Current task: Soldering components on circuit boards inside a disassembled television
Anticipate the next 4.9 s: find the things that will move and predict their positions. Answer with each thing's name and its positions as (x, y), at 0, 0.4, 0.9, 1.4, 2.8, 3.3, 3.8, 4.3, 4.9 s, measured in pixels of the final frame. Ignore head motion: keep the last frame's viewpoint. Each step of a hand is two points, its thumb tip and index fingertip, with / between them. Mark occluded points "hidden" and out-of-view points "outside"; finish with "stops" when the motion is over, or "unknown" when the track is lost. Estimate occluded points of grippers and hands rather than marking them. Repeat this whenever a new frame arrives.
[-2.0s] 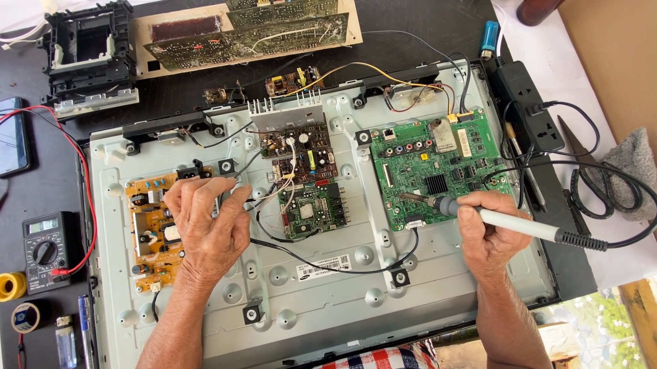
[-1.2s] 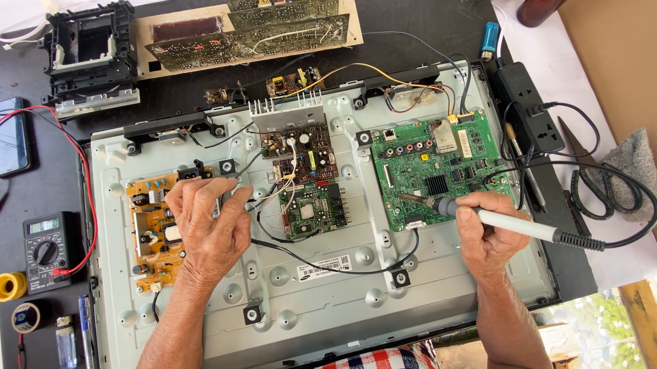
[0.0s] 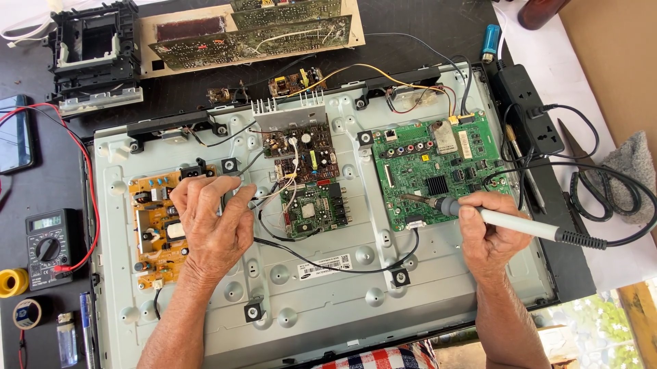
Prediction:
white and gray soldering iron: (499, 218) (507, 223) (517, 222) (519, 219) (506, 221) (519, 223) (521, 227) (457, 288) (405, 276)
left hand: (234, 196)/(255, 191) (230, 196)/(251, 188) (304, 288)/(321, 272) (406, 294)/(394, 256) (430, 304)/(396, 236) (427, 310)/(394, 244) (419, 311)/(396, 248) (391, 279)/(399, 259) (356, 265)/(356, 255)
right hand: (468, 203)/(467, 204) (474, 205)/(474, 204) (485, 210)/(480, 206) (486, 208)/(479, 203) (476, 209)/(472, 204) (488, 210)/(485, 205) (490, 215)/(488, 207) (414, 286)/(415, 269) (413, 271)/(438, 244)

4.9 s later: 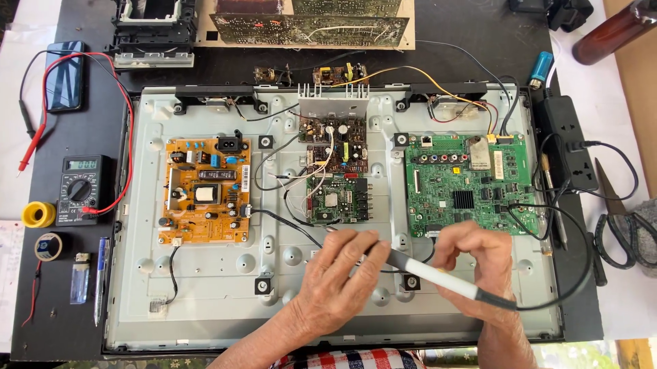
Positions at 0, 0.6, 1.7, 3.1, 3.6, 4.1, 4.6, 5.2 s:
white and gray soldering iron: (426, 273) (389, 253) (370, 281) (340, 274) (336, 273) (348, 279) (437, 313) (502, 313)
left hand: (381, 251)/(383, 242) (346, 239)/(350, 228) (354, 262)/(362, 266) (324, 260)/(329, 258) (324, 258)/(327, 251) (330, 268)/(335, 260) (411, 309)/(419, 285) (404, 285)/(412, 273)
right hand: (431, 271)/(463, 248) (494, 236)/(472, 239) (561, 273)/(545, 250) (522, 246)/(535, 233) (516, 239)/(520, 232) (537, 249)/(551, 240) (438, 362)/(448, 291) (474, 292)/(463, 262)

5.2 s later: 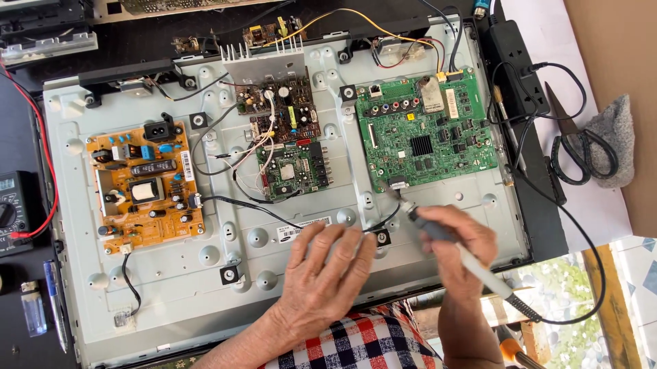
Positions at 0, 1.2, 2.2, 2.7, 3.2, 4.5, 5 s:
white and gray soldering iron: (467, 258) (493, 208) (478, 218) (475, 223) (475, 224) (475, 229) (475, 230)
left hand: (366, 251)/(372, 238) (339, 241)/(342, 233) (356, 245)/(353, 226) stops
right hand: (438, 243)/(425, 215) (446, 194)/(458, 180) (421, 204)/(434, 194) (417, 206)/(433, 196) stops

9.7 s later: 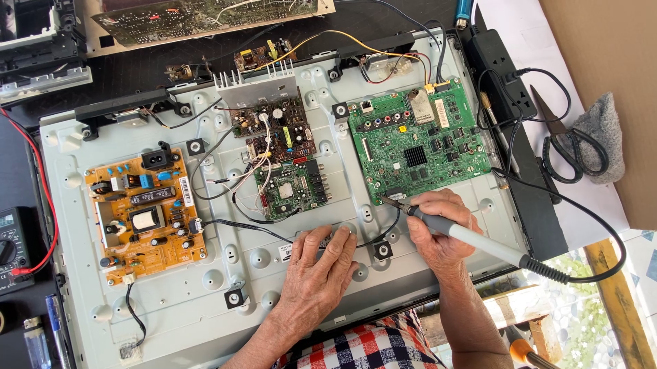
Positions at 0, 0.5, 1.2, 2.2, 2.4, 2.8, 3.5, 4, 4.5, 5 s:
white and gray soldering iron: (467, 236) (475, 236) (495, 194) (392, 170) (427, 164) (458, 126) (460, 112) (457, 118) (444, 128) (444, 130)
left hand: (355, 259)/(351, 238) (355, 259)/(352, 237) (346, 260)/(343, 258) (335, 267)/(342, 258) (335, 267)/(344, 257) stops
right hand: (410, 218)/(426, 208) (418, 212)/(437, 205) (428, 185)/(444, 172) (338, 193)/(339, 170) (367, 169)/(372, 151) (404, 133)/(407, 130) (410, 117)/(412, 123) (406, 126)/(406, 130) (395, 136)/(396, 139) (395, 138)/(395, 140)

